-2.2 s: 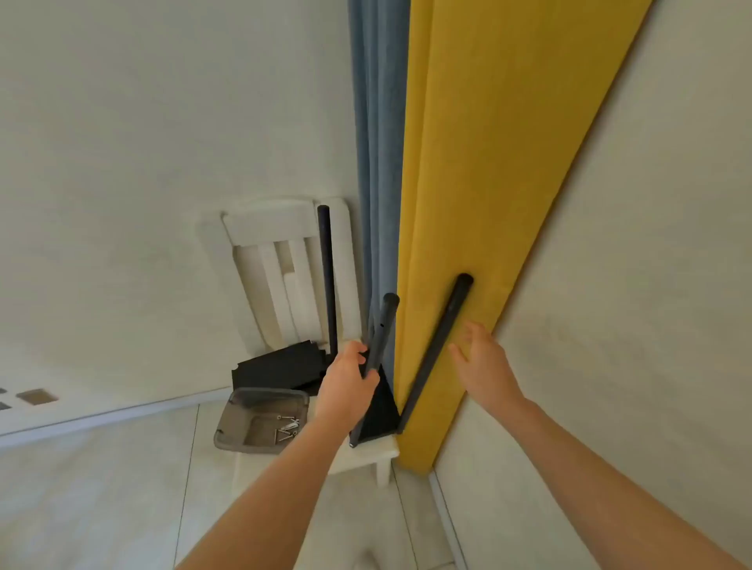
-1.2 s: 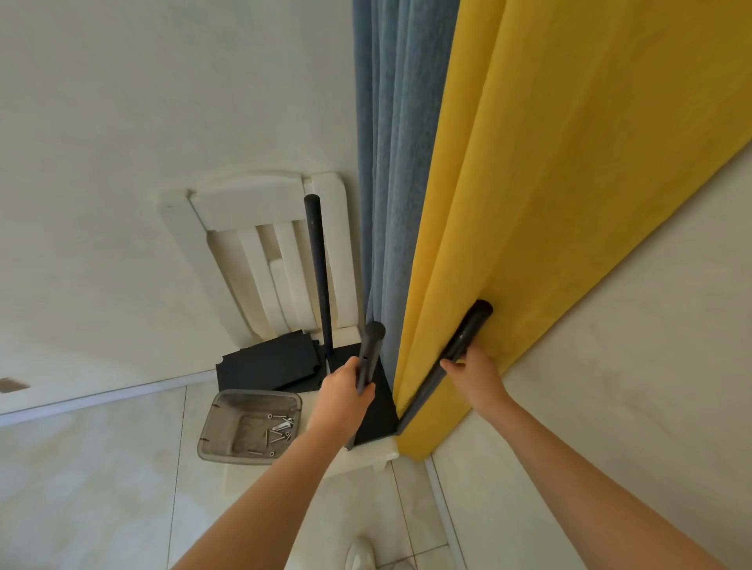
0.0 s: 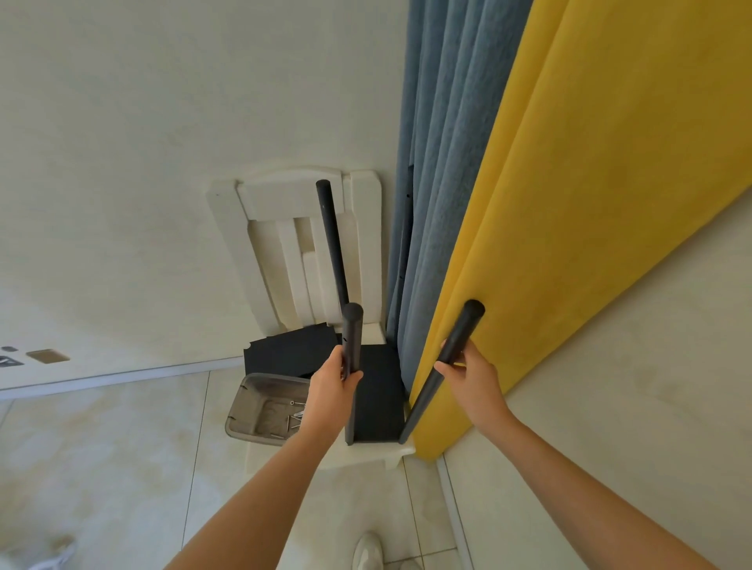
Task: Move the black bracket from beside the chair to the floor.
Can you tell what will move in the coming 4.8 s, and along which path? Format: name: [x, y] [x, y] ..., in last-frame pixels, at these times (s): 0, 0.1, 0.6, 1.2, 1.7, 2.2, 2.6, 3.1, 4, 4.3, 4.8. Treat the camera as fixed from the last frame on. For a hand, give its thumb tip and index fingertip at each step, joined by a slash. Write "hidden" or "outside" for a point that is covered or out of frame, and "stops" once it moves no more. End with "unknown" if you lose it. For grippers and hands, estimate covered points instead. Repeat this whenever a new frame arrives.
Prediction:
black four-legged bracket frame: [378, 391] [378, 395] [378, 416] [400, 549] outside outside outside outside outside outside outside
left hand: [358, 375]/[351, 354] [354, 370]/[346, 347] [341, 379]/[334, 349] [312, 569]/[288, 538] outside outside outside outside outside outside outside
right hand: [436, 362]/[442, 344] [432, 359]/[441, 339] [429, 367]/[438, 345] [478, 569]/[491, 565] outside outside outside outside outside outside outside

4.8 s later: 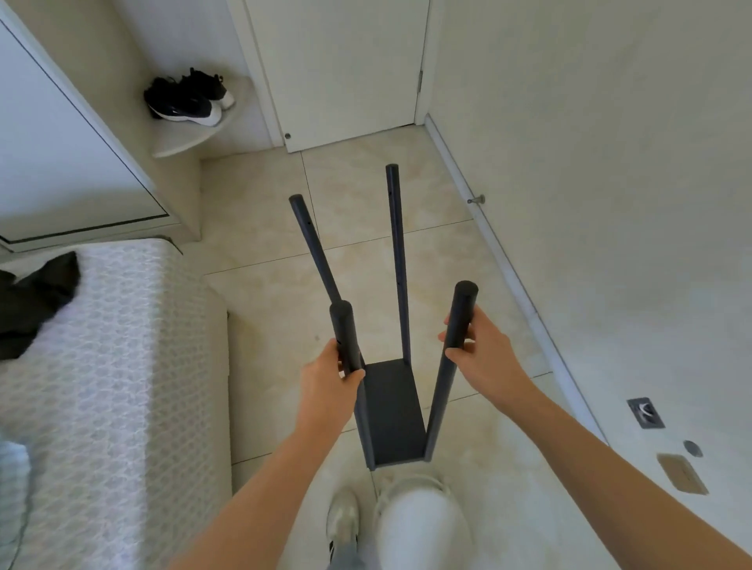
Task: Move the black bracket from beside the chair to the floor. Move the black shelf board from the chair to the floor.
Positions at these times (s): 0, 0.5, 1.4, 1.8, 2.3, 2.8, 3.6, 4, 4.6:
black four-legged bracket frame: [391, 408] [384, 361] [382, 343] stops
left hand: [359, 369]/[351, 351] [354, 327]/[354, 314] [372, 342]/[375, 331] [377, 350]/[377, 340] [377, 349]/[379, 338] [405, 401]/[406, 386] outside outside unknown
right hand: [446, 345]/[448, 317] [419, 318]/[417, 298] [415, 322]/[414, 307] [427, 333]/[423, 319] [435, 341]/[444, 326] [478, 416]/[474, 395] outside outside unknown

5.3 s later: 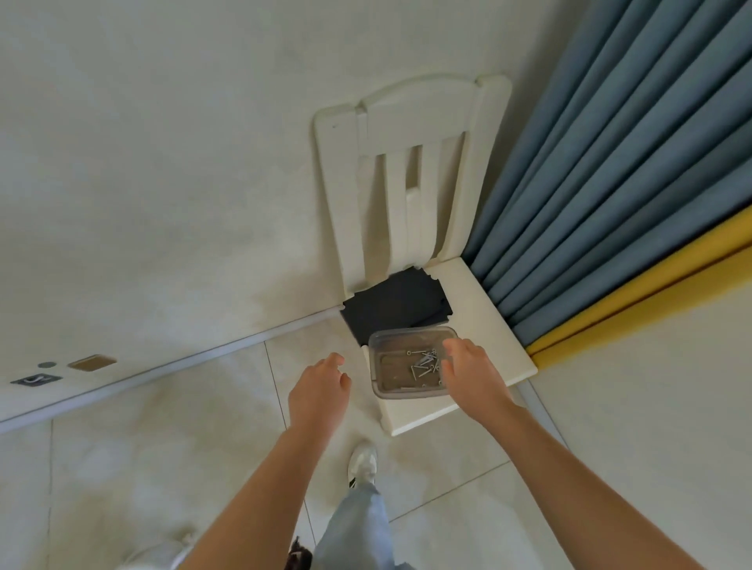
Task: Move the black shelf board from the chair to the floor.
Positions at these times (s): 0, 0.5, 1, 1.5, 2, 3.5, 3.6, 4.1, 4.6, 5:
stack of black shelf boards: [396, 304] [396, 304] [396, 304] [393, 309] [393, 310] [403, 276] [396, 277] [315, 370] outside outside
left hand: [337, 367]/[339, 355] [351, 313]/[346, 312] [361, 315]/[347, 317] [361, 317]/[356, 329] [360, 317]/[346, 323] [353, 286]/[343, 285] [346, 293]/[334, 292] [261, 442]/[244, 436] outside outside
right hand: [447, 356]/[446, 343] [450, 283]/[449, 277] [437, 283]/[441, 281] [430, 288]/[446, 294] [428, 297]/[443, 301] [450, 261]/[463, 267] [445, 259]/[458, 262] [365, 310]/[377, 302] [195, 548]/[217, 515] outside

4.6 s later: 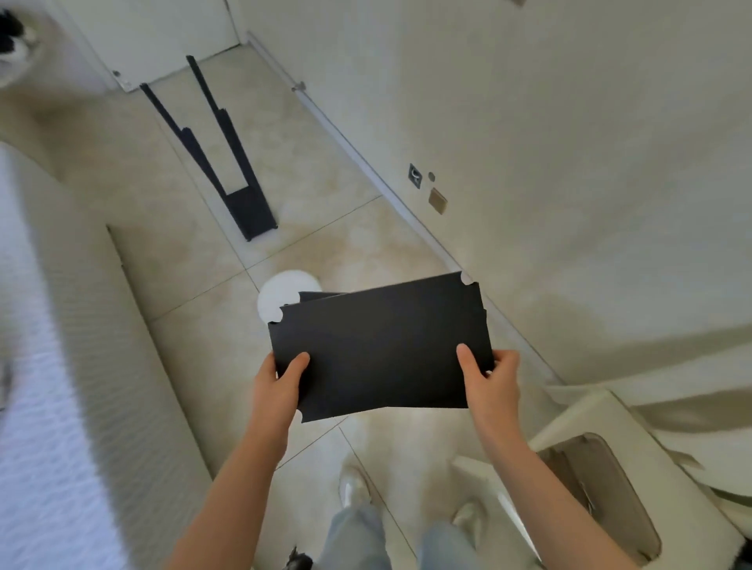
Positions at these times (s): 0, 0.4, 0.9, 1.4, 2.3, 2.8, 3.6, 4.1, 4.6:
stack of black shelf boards: [378, 346] [233, 319] [127, 258] [49, 213] [27, 124] [112, 161] [185, 235] [200, 240] [200, 239]
left hand: [302, 353]/[300, 344] [157, 347]/[153, 340] [63, 301]/[57, 300] outside outside [83, 170]/[59, 168] [165, 236]/[150, 230] [184, 235]/[176, 225] [182, 234]/[178, 220]
right hand: [463, 347]/[482, 353] [310, 296]/[333, 297] [192, 219]/[214, 218] [113, 179]/[133, 179] [77, 112]/[101, 102] [143, 156]/[164, 148] [204, 236]/[219, 234] [214, 250]/[228, 251] [212, 254]/[224, 255]

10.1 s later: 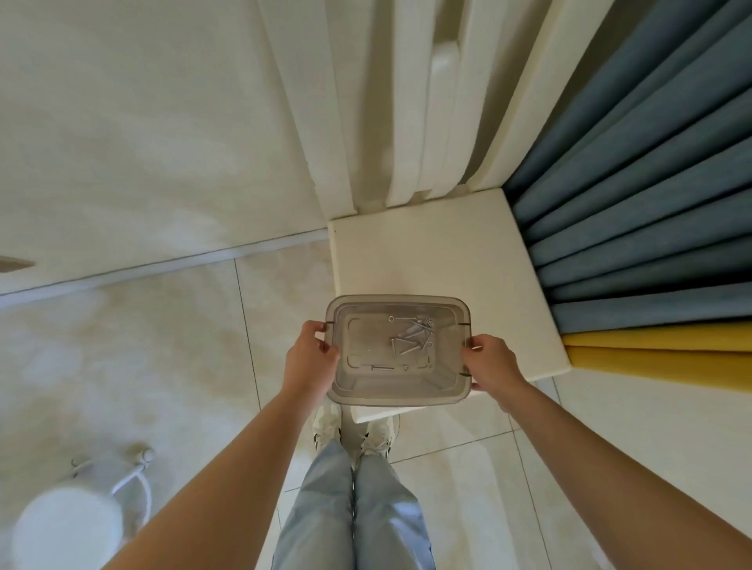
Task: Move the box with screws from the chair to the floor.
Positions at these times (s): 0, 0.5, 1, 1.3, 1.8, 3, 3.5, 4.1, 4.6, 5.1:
translucent plastic box with screws: [398, 349] [327, 369] [117, 488] outside outside outside outside outside outside outside
left hand: [328, 346]/[327, 329] [210, 396]/[198, 383] outside outside outside outside outside outside outside outside
right hand: [463, 347]/[463, 346] [401, 367]/[402, 348] [156, 487]/[131, 463] outside outside outside outside outside outside outside

